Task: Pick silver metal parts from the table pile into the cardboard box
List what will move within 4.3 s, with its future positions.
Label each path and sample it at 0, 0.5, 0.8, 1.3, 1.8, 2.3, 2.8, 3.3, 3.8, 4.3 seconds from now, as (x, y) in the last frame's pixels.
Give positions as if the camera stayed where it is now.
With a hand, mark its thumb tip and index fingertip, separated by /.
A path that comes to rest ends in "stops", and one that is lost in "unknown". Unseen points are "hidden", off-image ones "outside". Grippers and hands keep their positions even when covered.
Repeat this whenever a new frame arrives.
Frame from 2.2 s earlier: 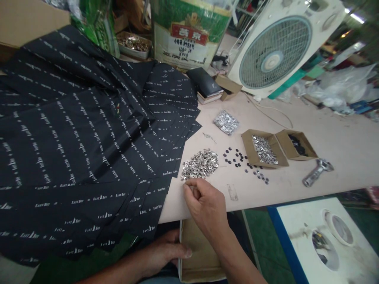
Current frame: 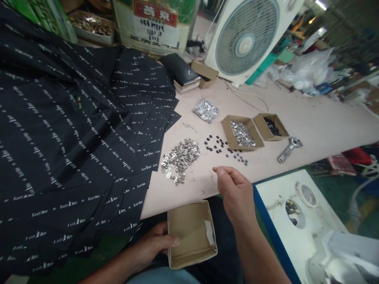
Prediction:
small silver metal part: (203, 192) (202, 200) (192, 207) (177, 220) (177, 222) stops
right hand: (217, 169)/(213, 173) (204, 195)/(202, 196) (199, 208)/(198, 214) (181, 187)/(175, 179) (187, 192)/(180, 186) (189, 185)/(188, 187) (198, 178)/(198, 181) (193, 179)/(192, 180) (199, 180)/(192, 178) (196, 183)/(193, 181)

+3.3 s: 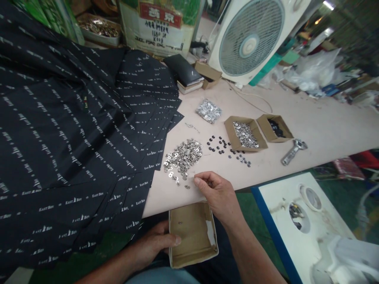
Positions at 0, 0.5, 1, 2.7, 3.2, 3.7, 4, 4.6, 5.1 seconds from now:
right hand: (195, 179)/(194, 180) (201, 180)/(195, 178) (198, 183)/(195, 181) (263, 136)/(261, 145) (266, 125)/(262, 123) (203, 190)/(199, 189) (191, 189)/(188, 188) (192, 196)/(187, 195) (187, 195)/(184, 193)

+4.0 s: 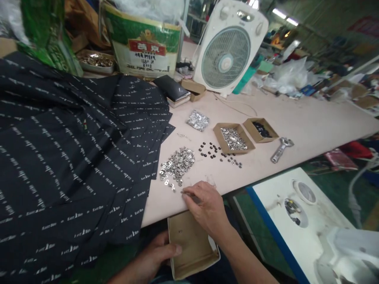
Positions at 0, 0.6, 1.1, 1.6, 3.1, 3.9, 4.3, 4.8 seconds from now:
small silver metal part: (182, 192) (181, 198) (181, 198) (182, 198) (184, 220) (181, 230) stops
right hand: (186, 195)/(183, 194) (187, 201)/(182, 200) (183, 200)/(180, 199) (181, 200)/(180, 200) (188, 215)/(188, 219) (191, 185)/(191, 192) (182, 186)/(181, 184) (188, 194)/(185, 195)

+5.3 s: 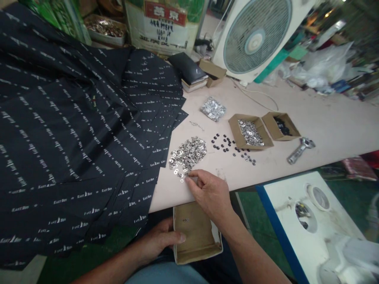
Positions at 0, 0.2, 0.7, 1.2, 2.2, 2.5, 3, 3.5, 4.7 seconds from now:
handful of silver metal parts: hidden (198, 178) (205, 175) (205, 180) (201, 177) (210, 173) (199, 176) (207, 176) hidden
right hand: (189, 179)/(188, 177) (192, 179)/(193, 180) (193, 173)/(193, 173) (198, 178)/(195, 177) (192, 176)/(191, 178) (209, 164)/(209, 169) (191, 175)/(188, 177) (209, 172)/(207, 170) (189, 182)/(189, 178)

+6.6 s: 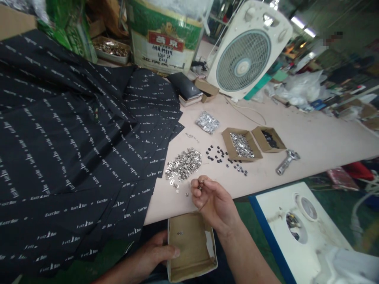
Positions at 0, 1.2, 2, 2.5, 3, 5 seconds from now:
handful of silver metal parts: (201, 185) hidden (196, 186) (192, 187) (192, 190) hidden
right hand: (204, 182)/(204, 183) (189, 188)/(185, 188) (201, 179)/(196, 183) (175, 186)/(178, 190) (179, 188)/(181, 192) (173, 189)/(175, 189)

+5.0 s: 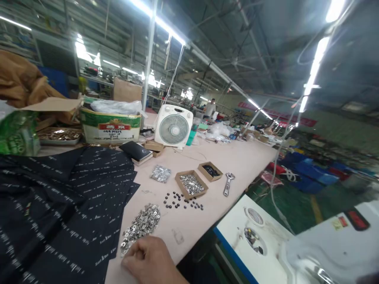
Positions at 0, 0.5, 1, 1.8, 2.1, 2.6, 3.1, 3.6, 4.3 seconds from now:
right hand: (127, 263)/(129, 262) (195, 177)/(198, 181) (175, 197)/(174, 195) (158, 243)/(154, 239) (157, 247)/(154, 242) (153, 247)/(151, 241) (157, 248)/(156, 247) (160, 230)/(159, 230) (154, 243)/(149, 241)

